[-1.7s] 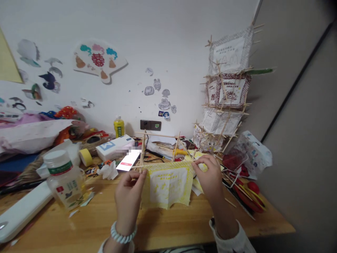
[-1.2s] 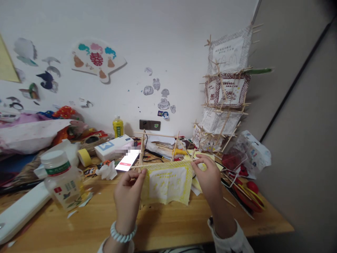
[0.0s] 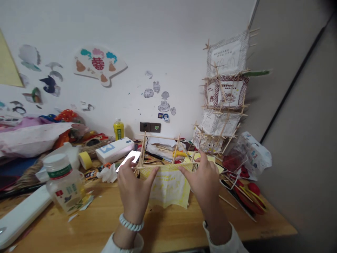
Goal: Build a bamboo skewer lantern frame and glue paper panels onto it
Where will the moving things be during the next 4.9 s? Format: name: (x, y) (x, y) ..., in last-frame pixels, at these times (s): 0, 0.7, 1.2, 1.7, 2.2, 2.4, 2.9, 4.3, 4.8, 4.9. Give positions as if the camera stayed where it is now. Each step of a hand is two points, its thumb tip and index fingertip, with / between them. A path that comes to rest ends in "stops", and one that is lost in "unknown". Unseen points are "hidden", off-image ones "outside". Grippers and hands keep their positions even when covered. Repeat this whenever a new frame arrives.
bamboo skewer lantern frame: (162, 163) (162, 163) (162, 163) (162, 163) (163, 162) (162, 162) (162, 162) (162, 163) (158, 156) (157, 155)
yellow-bordered paper panel: (166, 185) (165, 184) (165, 184) (165, 184) (165, 184) (165, 184) (165, 183) (162, 177) (159, 167) (159, 166)
left hand: (156, 165)/(134, 156) (151, 165)/(134, 160) (152, 164)/(136, 163) (150, 165)/(136, 163) (160, 164)/(136, 154) (165, 163)/(136, 146) (159, 161)/(136, 146) (146, 192)/(144, 185) (144, 186)/(142, 182) (144, 185)/(142, 181)
right hand: (182, 166)/(198, 152) (184, 162)/(196, 151) (187, 163)/(192, 152) (184, 163)/(192, 155) (180, 165)/(193, 157) (174, 165)/(192, 153) (176, 164)/(189, 157) (178, 189)/(175, 180) (176, 179)/(176, 175) (176, 178)/(175, 173)

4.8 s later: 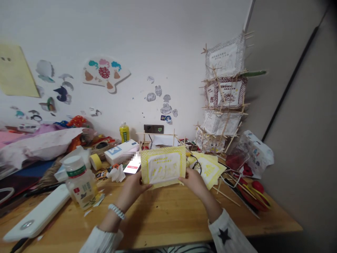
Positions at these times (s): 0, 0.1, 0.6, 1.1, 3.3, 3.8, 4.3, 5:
bamboo skewer lantern frame: (162, 156) (161, 155) (162, 159) (161, 159) (163, 164) (163, 162) (163, 160) (161, 158)
yellow-bordered paper panel: (164, 167) (164, 166) (165, 171) (164, 171) (166, 178) (165, 169) (163, 161) (161, 151)
left hand: (150, 185)/(148, 180) (150, 183)/(148, 180) (151, 187)/(151, 182) (153, 186)/(155, 180) (163, 199)/(171, 191) unknown
right hand: (180, 178)/(180, 174) (179, 176)/(179, 173) (180, 179)/(178, 174) (180, 178)/(179, 175) (187, 190)/(185, 191) (235, 185)/(232, 185) (215, 185)/(211, 183) unknown

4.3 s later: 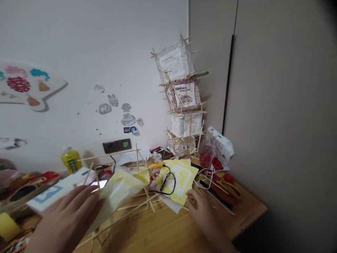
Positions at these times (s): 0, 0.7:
yellow-bordered paper panel: (118, 191) (111, 180)
left hand: (96, 203)/(100, 199) (96, 183)/(89, 195)

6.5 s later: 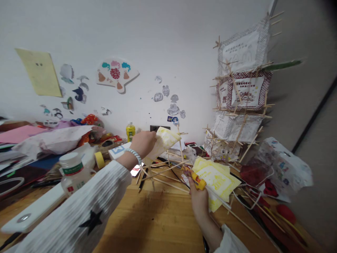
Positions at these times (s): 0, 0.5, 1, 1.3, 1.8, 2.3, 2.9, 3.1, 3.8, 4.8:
yellow-bordered paper panel: (163, 142) (163, 142) (163, 146) (168, 163) (165, 161) (164, 156) (164, 158) stops
yellow hot glue gun: (197, 179) (198, 179) (218, 191) (216, 173) (205, 176) (210, 180) stops
right hand: (190, 176)/(190, 182) (191, 175)/(192, 179) (209, 188)/(212, 188) (218, 178)/(219, 174) (201, 175)/(198, 162) (151, 196)/(152, 177) (162, 191)/(161, 175) (167, 188)/(167, 174) (174, 181)/(176, 168) (167, 186)/(166, 173)

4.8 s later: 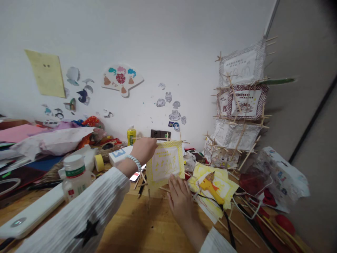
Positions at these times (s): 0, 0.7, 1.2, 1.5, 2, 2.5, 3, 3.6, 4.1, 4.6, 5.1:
yellow-bordered paper panel: (166, 164) (166, 165) (164, 164) (164, 164) (164, 162) (166, 162) (166, 163) (166, 163) (166, 162) (165, 166) (159, 182)
left hand: (156, 145)/(153, 147) (159, 146)/(156, 148) (155, 144)/(151, 147) (154, 144)/(151, 147) (154, 144)/(150, 147) (156, 144)/(153, 147) (157, 144)/(153, 148) (157, 145)/(153, 148) (157, 144)/(152, 147) (155, 145)/(151, 149) (151, 165)/(151, 165)
right hand: (168, 192)/(167, 179) (151, 201)/(147, 184) (164, 189)/(166, 174) (166, 188)/(168, 174) (170, 186)/(171, 172) (151, 202)/(149, 184) (165, 190)/(166, 173) (159, 194)/(160, 176) (168, 188)/(168, 173) (175, 188)/(171, 178) (178, 177)/(176, 174)

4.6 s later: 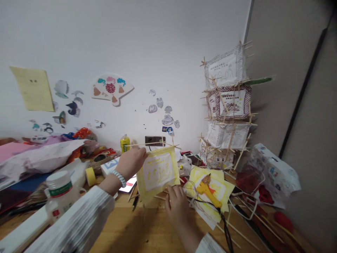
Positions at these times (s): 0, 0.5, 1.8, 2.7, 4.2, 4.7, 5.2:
yellow-bordered paper panel: (158, 174) (153, 191) (152, 190) (145, 189) stops
yellow hot glue gun: (207, 191) (207, 191) (207, 191) (205, 189) (185, 207) stops
left hand: (147, 153)/(142, 157) (143, 175)/(143, 174) (131, 188)/(131, 191) (164, 196)/(163, 203) (164, 196)/(165, 200) (167, 196)/(165, 200) (164, 196)/(165, 200)
right hand: (170, 196)/(165, 186) (172, 184)/(171, 181) (172, 189)/(175, 199) (211, 197)/(210, 191) (186, 202)/(186, 204) (186, 202)/(186, 204) (188, 202)/(188, 206)

